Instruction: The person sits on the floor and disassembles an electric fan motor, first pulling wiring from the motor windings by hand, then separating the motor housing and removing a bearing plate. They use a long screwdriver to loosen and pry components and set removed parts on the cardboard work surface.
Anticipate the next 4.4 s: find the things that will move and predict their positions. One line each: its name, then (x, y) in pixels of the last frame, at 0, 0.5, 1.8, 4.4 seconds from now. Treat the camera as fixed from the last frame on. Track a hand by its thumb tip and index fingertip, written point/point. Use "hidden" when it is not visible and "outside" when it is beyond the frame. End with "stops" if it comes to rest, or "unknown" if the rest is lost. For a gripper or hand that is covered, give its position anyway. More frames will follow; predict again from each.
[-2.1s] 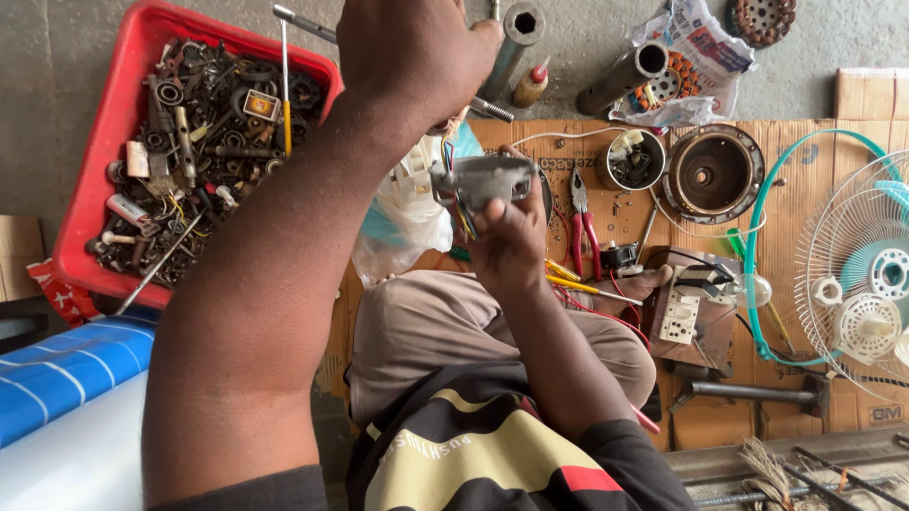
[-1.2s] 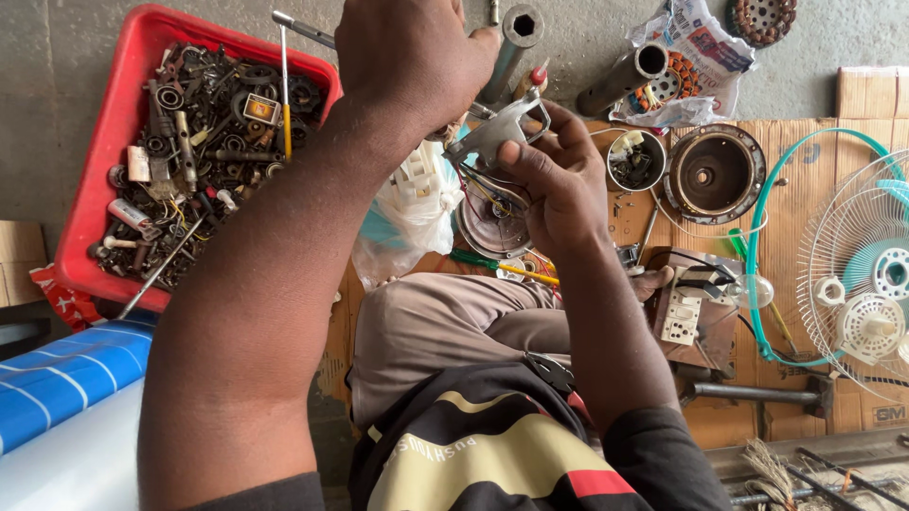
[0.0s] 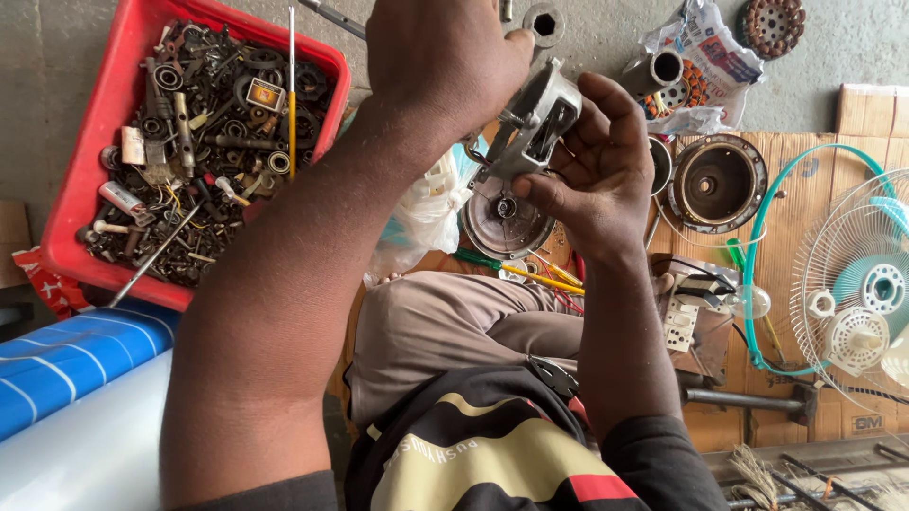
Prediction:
electric fan motor with shaft: (490, 114) (492, 110) (457, 101) (464, 94)
grey metal motor end cover: (537, 125) (538, 121) (499, 99) (489, 99)
red-handled pliers: (578, 263) (578, 263) (578, 263) (587, 211)
left hand: (518, 34)/(484, 19) (542, 21)/(492, 2) outside/(482, 36) (524, 26)/outside
right hand: (526, 187)/(588, 78) (528, 179)/(580, 69) (482, 141)/(497, 70) (571, 222)/(599, 212)

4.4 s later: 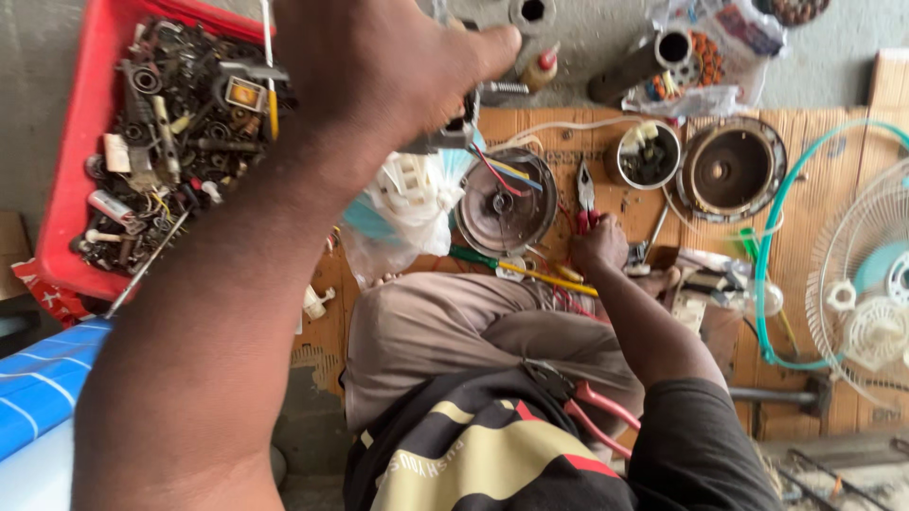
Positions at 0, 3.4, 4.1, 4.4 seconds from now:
electric fan motor with shaft: (433, 106) (406, 110) (422, 103) (424, 108)
grey metal motor end cover: (462, 111) (440, 121) (449, 107) (454, 117)
red-handled pliers: (587, 206) (501, 131) (457, 366) (418, 364)
left hand: (497, 28)/outside (468, 62)/(426, 10) (485, 47)/(446, 44) (500, 52)/(438, 19)
right hand: (570, 218)/(600, 206) (562, 138)/(504, 158) (464, 375)/(459, 348) (538, 152)/(541, 141)

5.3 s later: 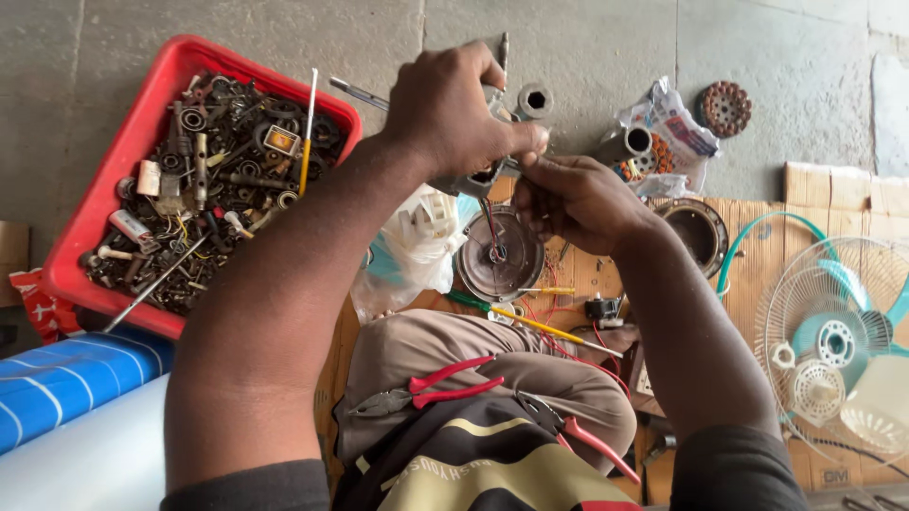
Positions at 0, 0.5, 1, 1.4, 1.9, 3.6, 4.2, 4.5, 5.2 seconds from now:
grey metal motor end cover: (490, 168) (496, 152) (504, 146) (508, 143) (504, 144) hidden hidden hidden (467, 162)
left hand: (533, 138)/(488, 84) (427, 71)/(410, 64) (345, 83)/(341, 122) (347, 94)/(347, 120) (335, 80)/(339, 92) unknown
right hand: (532, 154)/(518, 193) (526, 174)/(524, 190) (532, 164)/(531, 168) (531, 162)/(536, 165) (531, 159)/(528, 144) unknown

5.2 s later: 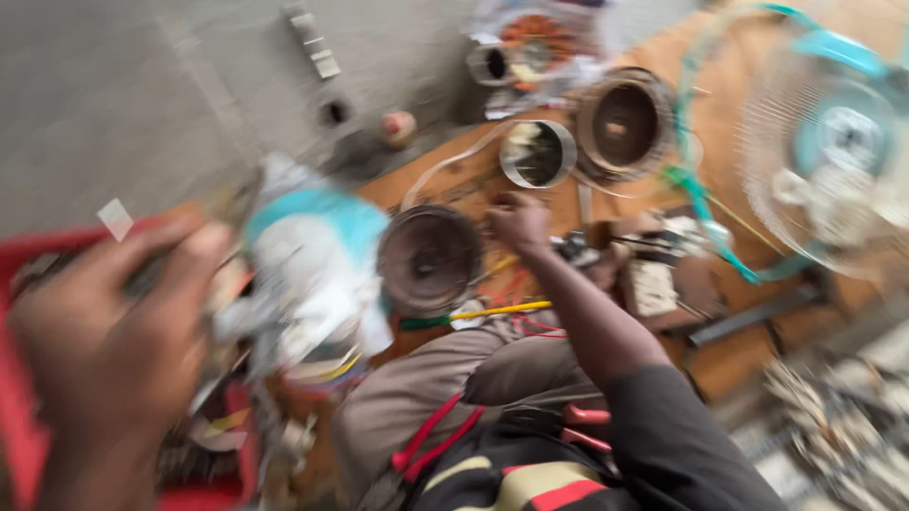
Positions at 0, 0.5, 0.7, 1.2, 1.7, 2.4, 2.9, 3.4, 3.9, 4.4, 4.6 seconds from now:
electric fan motor with shaft: (213, 305) (240, 272) (245, 269) (247, 268) (250, 269) (250, 271) (248, 275) (254, 272) (257, 271) (254, 281) (258, 272)
grey metal motor end cover: (249, 312) (269, 251) (272, 247) (271, 247) (271, 250) (269, 250) (273, 259) (278, 260) (280, 258) (282, 274) (279, 257)
long thin metal bolt: hidden (294, 276) (261, 291) (266, 285) (264, 292) (259, 297) (264, 303) (272, 296) (268, 301) (281, 301) (263, 305)
left hand: (207, 237)/(203, 238) (191, 191)/(192, 207) (183, 191)/(191, 208) (176, 189)/(189, 207) (181, 194)/(195, 212) (181, 192)/(193, 213) (201, 190)/(206, 198) (204, 193)/(215, 200) (213, 193)/(222, 202) stops
right hand: (483, 195)/(487, 183) (339, 258)/(359, 254) (302, 271)/(319, 267) (305, 284)/(311, 268) (297, 288)/(303, 274) (281, 285)/(299, 278) (311, 299)/(303, 282) (294, 280)/(322, 283) (278, 288)/(330, 294) (272, 265)/(312, 284) (282, 300)/(310, 307)

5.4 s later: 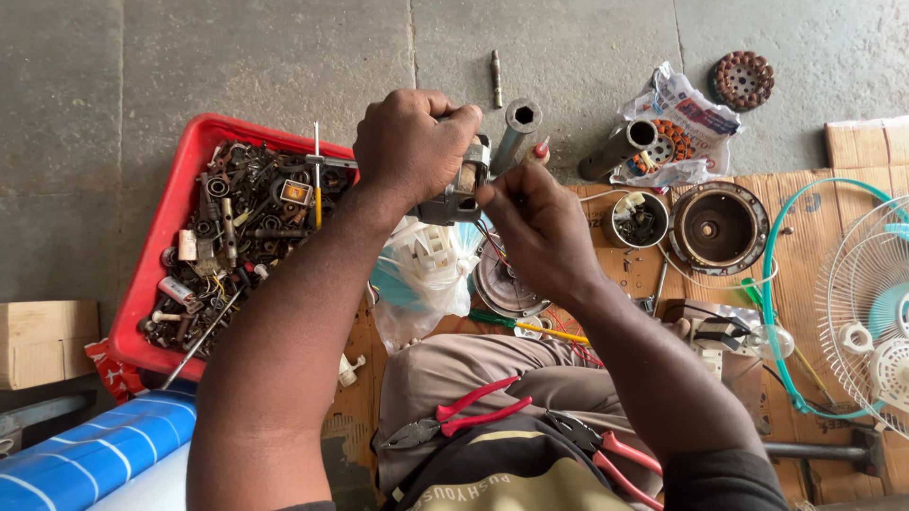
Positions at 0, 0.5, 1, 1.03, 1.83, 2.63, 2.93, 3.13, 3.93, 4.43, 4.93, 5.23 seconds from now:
electric fan motor with shaft: (454, 182) (453, 183) (455, 184) (455, 184) (429, 180) (444, 184) (430, 187) (429, 194) (440, 184) (435, 192) (431, 189) (417, 193)
grey metal motor end cover: (476, 177) (473, 180) (477, 179) (477, 179) (459, 179) (463, 203) (445, 210) (445, 211) (454, 209) (448, 213) (448, 212) (437, 217)
long thin metal bolt: (462, 194) (464, 195) (468, 198) (468, 197) (443, 196) (425, 220) (408, 222) (409, 222) (412, 212) (407, 218) (406, 219) (390, 225)
left hand: (472, 113)/(460, 125) (470, 113)/(460, 121) (472, 113)/(459, 126) (471, 112)/(459, 125) (458, 121)/(441, 122) (482, 153)/(477, 144) (469, 160)/(465, 151) (464, 161)/(455, 151) (464, 178)/(468, 151) (457, 183)/(458, 153) (458, 171)/(460, 148) (451, 164)/(450, 148)
right hand: (487, 179)/(498, 207) (495, 173)/(490, 217) (479, 210)/(477, 214) (480, 209)/(478, 212) (478, 212)/(485, 241) (582, 234)/(582, 235) (594, 242)/(600, 245) (590, 252)/(593, 255) (530, 278)/(521, 253) (479, 252)/(486, 250) (472, 241)/(474, 230) (464, 227)/(460, 218)

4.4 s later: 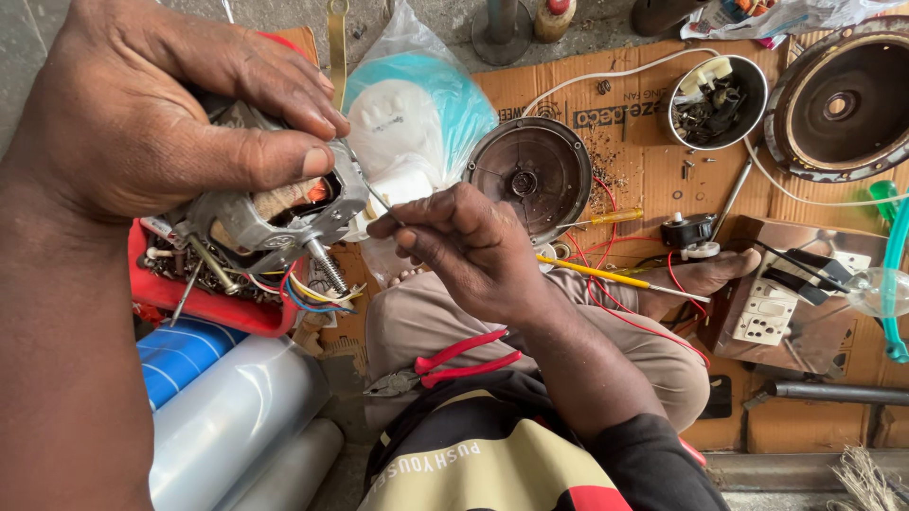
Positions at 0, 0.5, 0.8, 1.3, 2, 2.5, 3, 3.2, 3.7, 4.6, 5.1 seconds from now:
electric fan motor with shaft: (270, 199) (268, 191) (269, 181) (289, 175) (302, 163) (299, 121) (303, 142) (304, 150) (289, 113) (304, 142) (309, 157)
grey metal motor end cover: (301, 230) (306, 223) (315, 211) (333, 195) (349, 173) (338, 126) (345, 143) (347, 150) (335, 107) (348, 150) (348, 157)
long yellow screwdriver with green handle: (575, 267) (575, 267) (575, 267) (575, 267) (575, 267) (575, 267) (575, 267) (566, 270) (707, 278) (889, 262) (843, 219)
long thin metal bolt: (212, 265) (222, 257) (230, 246) (263, 235) (289, 204) hidden hidden hidden hidden hidden hidden
long thin metal bolt: (382, 203) (377, 200) hidden hidden hidden hidden hidden hidden hidden hidden (331, 188)
left hand: (313, 171)/(308, 114) (315, 147)/(312, 102) (319, 121)/(318, 87) (311, 98)/(315, 78) (313, 72)/(315, 57) (283, 30)/(271, 46) unknown
right hand: (408, 236)/(421, 227) (394, 222)/(394, 206) (388, 194)/(383, 179) (384, 156)/(378, 142) (387, 117)/(377, 119) (532, 128)/(520, 119) (579, 285)/(589, 249) (581, 285)/(580, 259) (715, 344)/(704, 298) outside outside

